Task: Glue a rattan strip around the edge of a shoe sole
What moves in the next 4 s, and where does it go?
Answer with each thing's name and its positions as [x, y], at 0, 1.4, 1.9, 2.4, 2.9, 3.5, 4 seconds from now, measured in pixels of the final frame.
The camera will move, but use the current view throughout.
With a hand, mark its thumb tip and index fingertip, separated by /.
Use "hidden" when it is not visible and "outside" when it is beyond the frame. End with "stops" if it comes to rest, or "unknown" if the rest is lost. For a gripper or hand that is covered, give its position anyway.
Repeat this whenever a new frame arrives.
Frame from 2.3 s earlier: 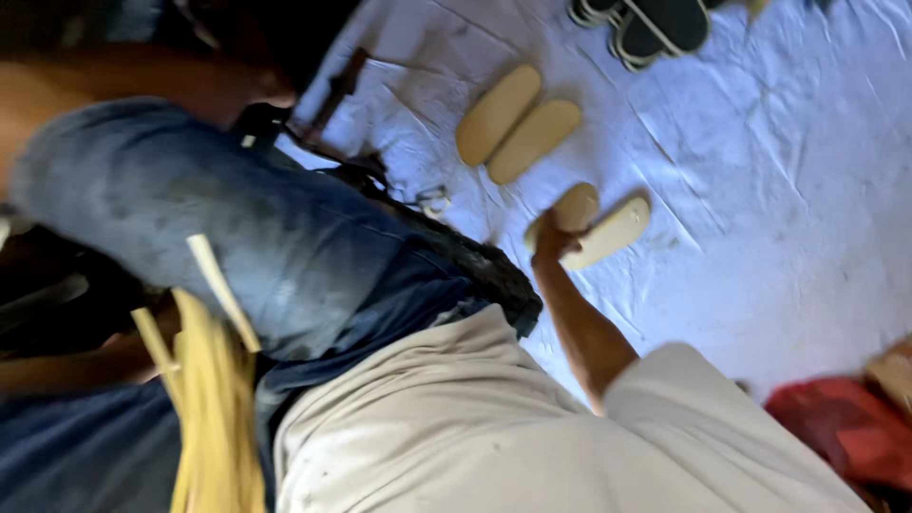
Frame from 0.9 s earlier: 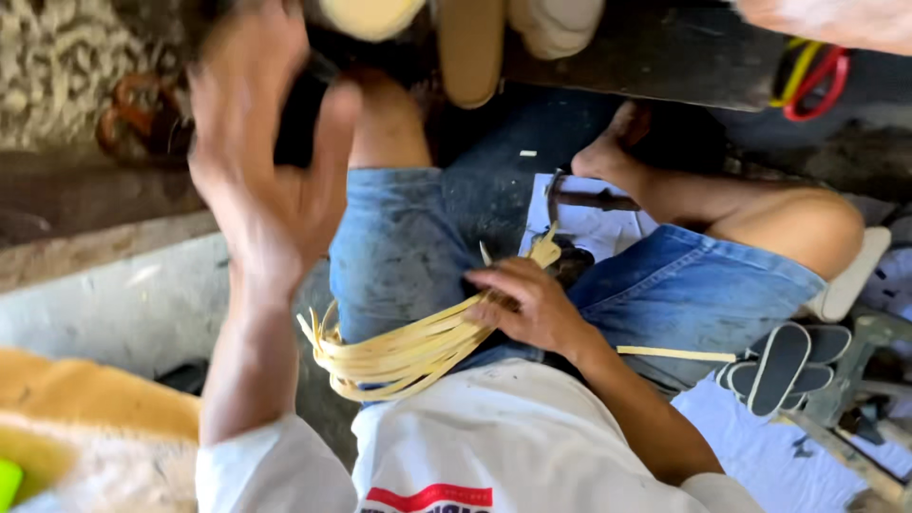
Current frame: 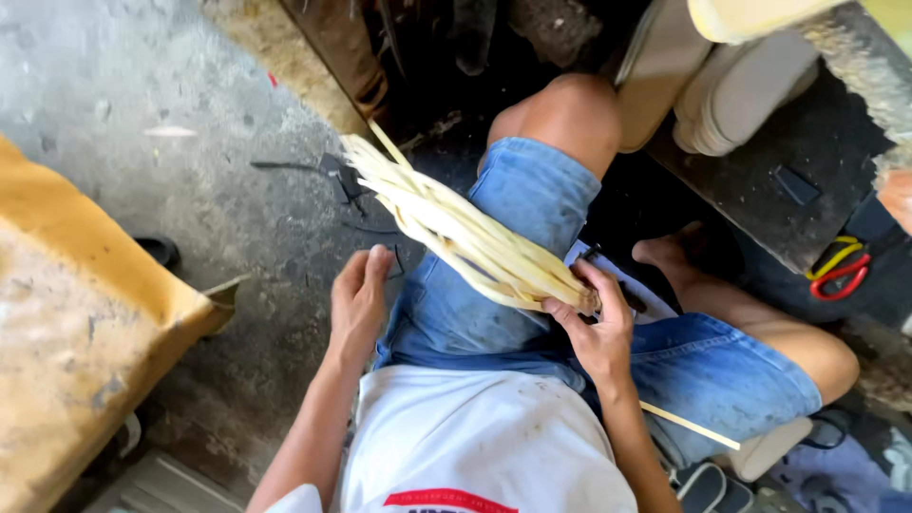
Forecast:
bundle of rattan strips: [470, 235] [399, 207] [395, 205] [368, 214] [331, 204] [386, 227] [416, 256]
long rattan strip: hidden hidden hidden hidden hidden [696, 176] [714, 188]
left hand: [377, 247]/[396, 258] [486, 256]/[464, 199] [478, 238]/[452, 200] [453, 238]/[443, 209] [489, 256]/[476, 228] [440, 220]/[405, 193] [398, 243]/[391, 218]
right hand: [545, 298]/[580, 260] [498, 243]/[499, 228] [515, 221]/[506, 191] [481, 254]/[478, 234] [483, 254]/[486, 237] [660, 213]/[659, 206] [707, 206]/[716, 177]

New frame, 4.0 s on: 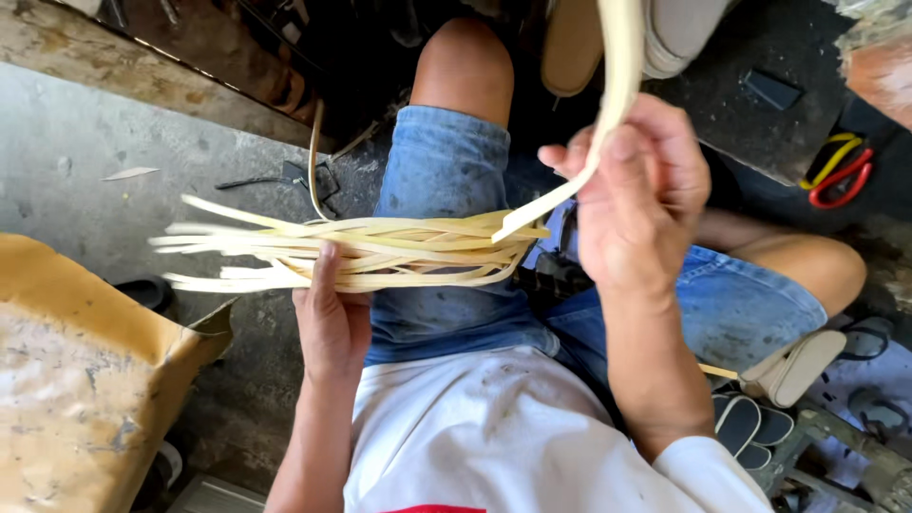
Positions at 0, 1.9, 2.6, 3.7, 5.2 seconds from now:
bundle of rattan strips: [363, 252] [567, 233] stops
long rattan strip: [610, 121] outside [524, 176] [579, 238] [733, 316]
left hand: [327, 245]/[324, 220] [588, 344]/[589, 268] [546, 194]/[549, 182] [555, 275]/[575, 227] [740, 326]/[767, 282]
right hand: [605, 143]/[611, 108] outside [563, 238]/[585, 199] [660, 200]/[623, 143] [766, 269]/[738, 251]

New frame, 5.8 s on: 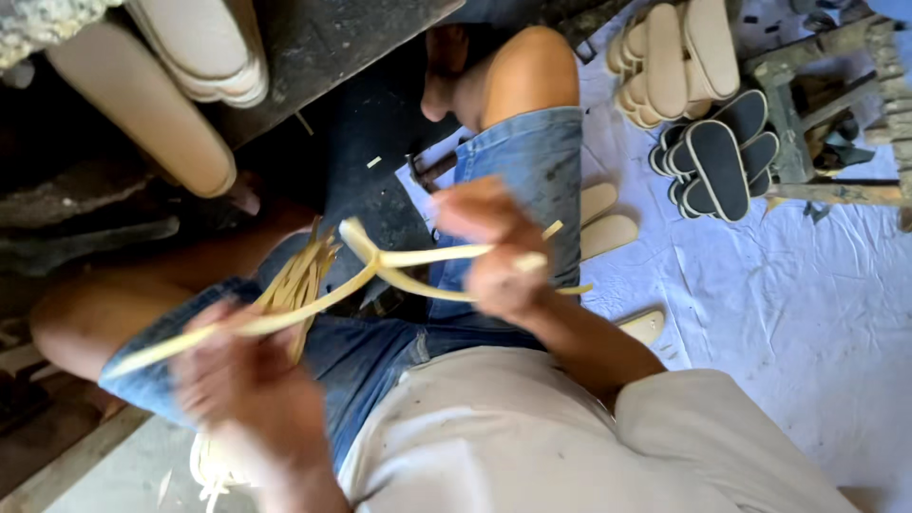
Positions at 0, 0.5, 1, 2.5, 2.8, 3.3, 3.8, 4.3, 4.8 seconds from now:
long rattan strip: [435, 256] [605, 248] [525, 272] [696, 145] [372, 264] [311, 286] [324, 254] [271, 255] [393, 226]
long rattan strip: [271, 321] [331, 437] [305, 461] [324, 253] [300, 374] stops
left hand: [222, 334]/[221, 316] outside/[16, 297] [398, 381]/[381, 351] [318, 300]/[304, 276] [391, 296]/[406, 262] [172, 350]/[170, 339] [107, 352]/[105, 341] [86, 385]/[87, 372] [365, 196]/[370, 178]
right hand: [499, 251]/[443, 219] [791, 68]/[757, 83] [587, 159]/[602, 144] [732, 117]/[710, 96] [424, 309]/[404, 275] [569, 187]/[571, 163] [617, 124]/[625, 107] [565, 15]/[566, 18] outside

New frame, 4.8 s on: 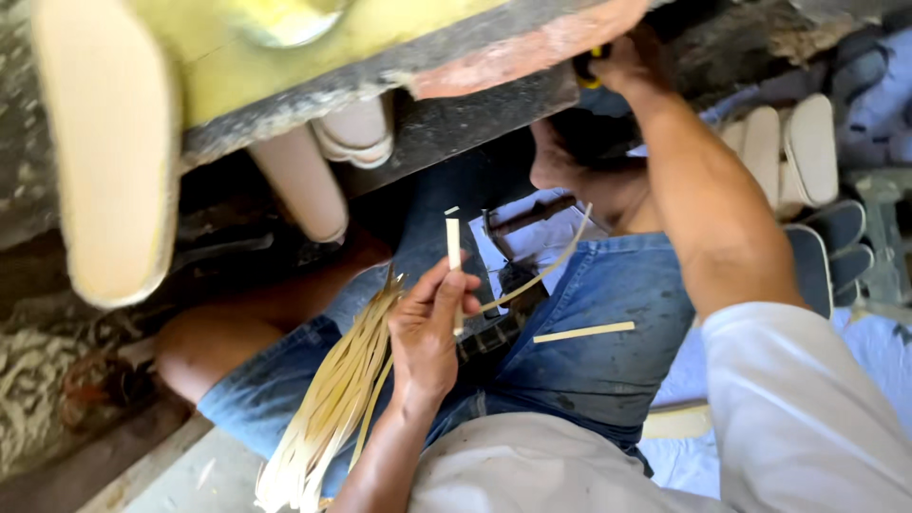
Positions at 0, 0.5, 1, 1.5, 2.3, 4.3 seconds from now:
long rattan strip: [477, 306] [468, 312] [458, 323] [451, 331] [458, 335] [394, 370]
red and yellow handled scissors: [590, 64] [622, 164] [525, 375] [523, 371] [599, 62] [594, 61]
left hand: [459, 277]/[464, 256] [433, 278]/[440, 270] [424, 312]/[431, 311] [421, 316]/[429, 317] [415, 300]/[422, 283] [367, 390]/[368, 379]
right hand: [595, 63]/[610, 37] [592, 199]/[604, 169] [538, 409]/[517, 370] [533, 403]/[518, 369] [585, 44]/[596, 44] [408, 97]/[406, 79]

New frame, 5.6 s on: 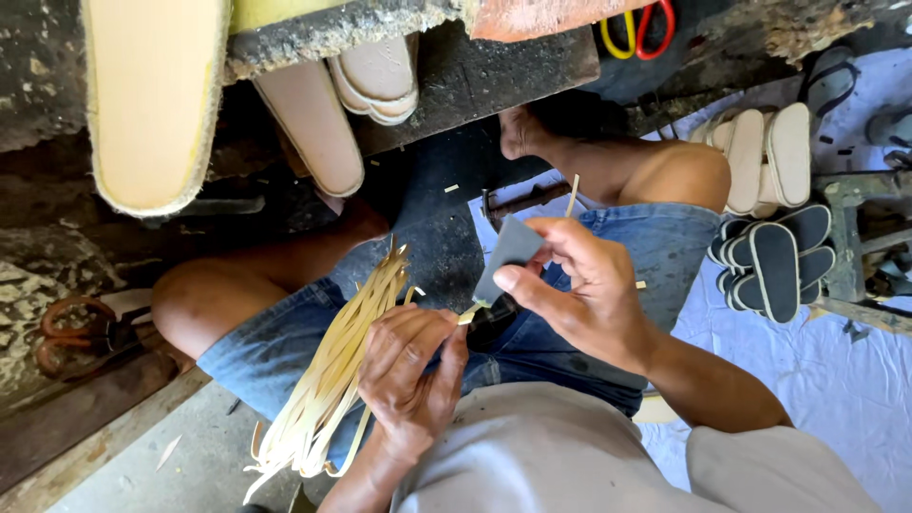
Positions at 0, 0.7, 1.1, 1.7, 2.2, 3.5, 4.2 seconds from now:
long rattan strip: [465, 316] [468, 321] [473, 343] [497, 281] [443, 323] [436, 307] [413, 299]
flat grey glue spreader: [507, 259] [525, 268] [544, 238] [527, 273] [484, 284] hidden [196, 340]
left hand: [462, 327]/[457, 330] [468, 330]/[463, 328] [448, 310]/[456, 310] [465, 299]/[468, 299] [471, 306]/[444, 316] [438, 319]/[400, 326] [423, 302]/[390, 312]
right hand: [505, 282]/[511, 241] [509, 288]/[522, 246] [547, 252]/[553, 226] [557, 268]/[568, 240] [550, 279]/[565, 262] outside [468, 239]/[486, 232]

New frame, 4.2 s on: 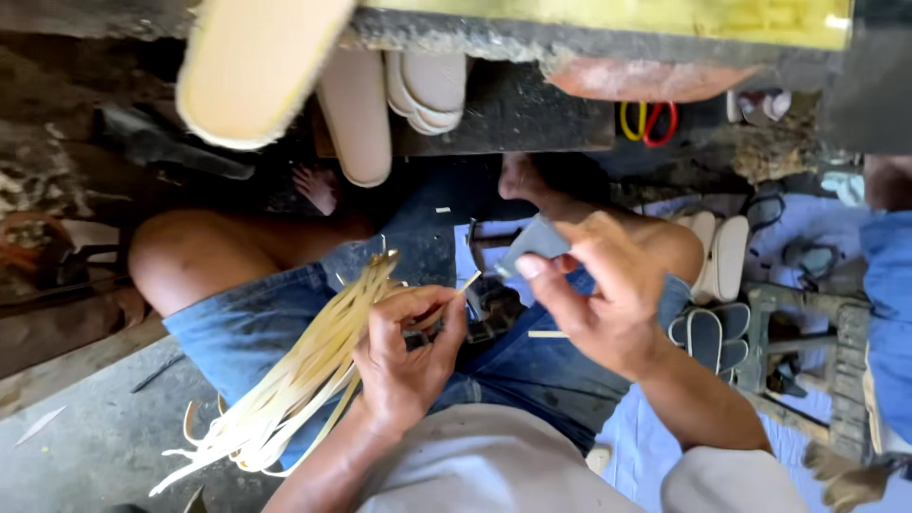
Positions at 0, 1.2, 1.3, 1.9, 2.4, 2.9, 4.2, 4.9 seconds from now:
long rattan strip: [453, 296] [456, 317] [460, 325] [478, 299] [476, 291] [468, 323] [465, 299] [467, 274]
flat grey glue spreader: [532, 247] [571, 115] [576, 99] [576, 99] [576, 99] [576, 99] hidden hidden
left hand: [459, 302]/[431, 304] [454, 290]/[419, 286] [452, 290]/[420, 285] [482, 305]/[440, 301] [465, 301]/[425, 291] [459, 297]/[430, 287] [456, 313]/[418, 312] [460, 286]/[430, 296]
right hand: [534, 251]/[548, 249] [568, 124]/[560, 141] [568, 123]/[550, 138] [553, 317]/[505, 267] [592, 298]/[499, 266] [612, 202]/[526, 201] [604, 92]/[573, 66] [452, 335]/[451, 281]

